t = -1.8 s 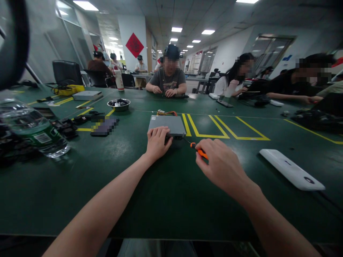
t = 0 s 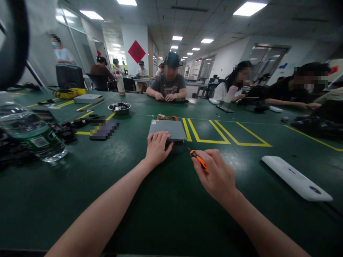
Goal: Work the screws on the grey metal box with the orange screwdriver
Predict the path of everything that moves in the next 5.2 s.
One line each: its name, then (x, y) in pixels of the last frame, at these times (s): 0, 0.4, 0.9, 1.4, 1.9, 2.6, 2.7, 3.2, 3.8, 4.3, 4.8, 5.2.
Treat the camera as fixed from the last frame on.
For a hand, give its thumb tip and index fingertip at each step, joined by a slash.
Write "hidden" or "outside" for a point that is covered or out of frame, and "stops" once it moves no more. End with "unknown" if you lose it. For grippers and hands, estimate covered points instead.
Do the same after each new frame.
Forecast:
orange and black screwdriver: (197, 158) (193, 163) (188, 162) (185, 160) (183, 160) (181, 160) (182, 160) (184, 158) stops
right hand: (197, 161)/(196, 153) (192, 169)/(187, 168) (190, 172)/(187, 173) (185, 170)/(182, 170) (184, 168)/(181, 163) (183, 169)/(178, 165) (184, 169)/(179, 163) (183, 166)/(182, 160) (185, 163)/(184, 157) (184, 163)/(183, 159) (186, 163)/(184, 158) (182, 164)/(181, 161)

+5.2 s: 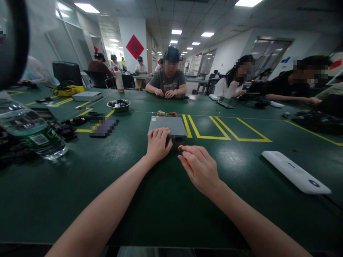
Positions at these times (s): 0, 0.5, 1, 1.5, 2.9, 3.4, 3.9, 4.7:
orange and black screwdriver: (184, 152) (185, 153) (177, 156) (183, 151) (178, 156) (179, 152) (182, 152) (175, 157)
right hand: (183, 159)/(181, 156) (184, 160)/(183, 155) (176, 171)/(175, 168) (182, 156)/(182, 149) (174, 164)/(176, 158) (178, 160)/(175, 159) (183, 156)/(180, 153) (173, 168)/(170, 169)

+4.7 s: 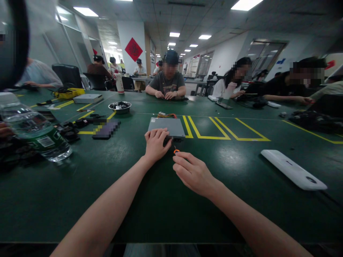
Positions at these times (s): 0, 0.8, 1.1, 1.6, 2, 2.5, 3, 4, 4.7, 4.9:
orange and black screwdriver: (178, 157) (194, 153) (194, 153) (194, 155) (194, 156) (193, 153) (196, 151) (195, 151) (199, 149) (196, 151)
right hand: (177, 167)/(174, 169) (194, 163)/(193, 165) (194, 162)/(193, 163) (192, 161)/(193, 161) (192, 161)/(195, 157) (194, 159)/(192, 155) (196, 158)/(199, 150) (193, 158)/(192, 155) (200, 155)/(203, 147) (196, 158)/(196, 153)

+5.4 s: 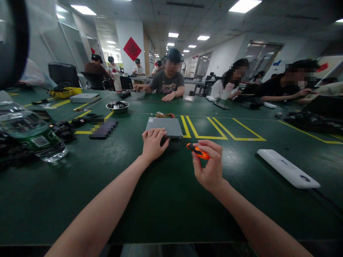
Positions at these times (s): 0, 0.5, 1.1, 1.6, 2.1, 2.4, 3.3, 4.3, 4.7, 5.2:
orange and black screwdriver: (195, 149) (192, 153) (193, 152) (197, 149) (193, 153) (197, 151) (188, 161) (195, 154) (191, 160) (191, 159)
right hand: (195, 155)/(199, 146) (191, 158)/(190, 151) (191, 158)/(191, 158) (196, 153)/(197, 147) (192, 156)/(193, 152) (198, 152)/(198, 150) (185, 165)/(187, 167) (194, 154)/(195, 149) (187, 163)/(188, 164) (188, 164)/(187, 164)

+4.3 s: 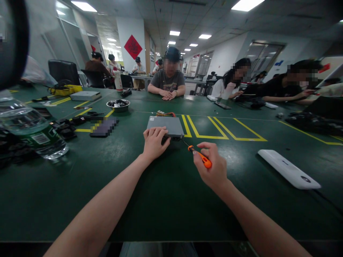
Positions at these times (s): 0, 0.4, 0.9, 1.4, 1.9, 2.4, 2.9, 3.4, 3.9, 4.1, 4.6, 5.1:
orange and black screwdriver: (196, 153) (192, 159) (192, 159) (195, 155) (193, 157) (190, 160) (192, 159) (192, 162) (183, 163) (183, 162) (185, 160) (185, 152)
right hand: (196, 154)/(196, 148) (189, 162)/(189, 163) (189, 163)/(189, 163) (193, 156)/(195, 155) (187, 160)/(188, 157) (186, 164)/(187, 165) (188, 162)/(189, 161) (188, 166)/(188, 165) (180, 167)/(179, 165) (180, 166)/(178, 164) (180, 163)/(180, 159) (186, 161)/(180, 155)

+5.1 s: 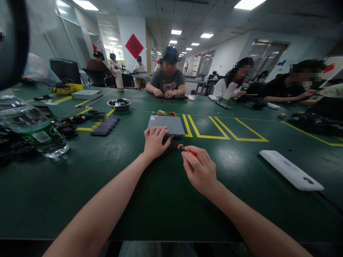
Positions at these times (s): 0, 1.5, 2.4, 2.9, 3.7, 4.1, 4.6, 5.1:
orange and black screwdriver: (185, 151) (183, 151) (181, 154) (182, 156) (179, 159) (181, 156) stops
right hand: (187, 160)/(181, 154) (183, 163)/(178, 159) (180, 167)/(177, 165) (181, 164)/(180, 161) (178, 168)/(174, 162) (182, 166)/(178, 160) (181, 166)/(179, 159) (180, 166)/(182, 160)

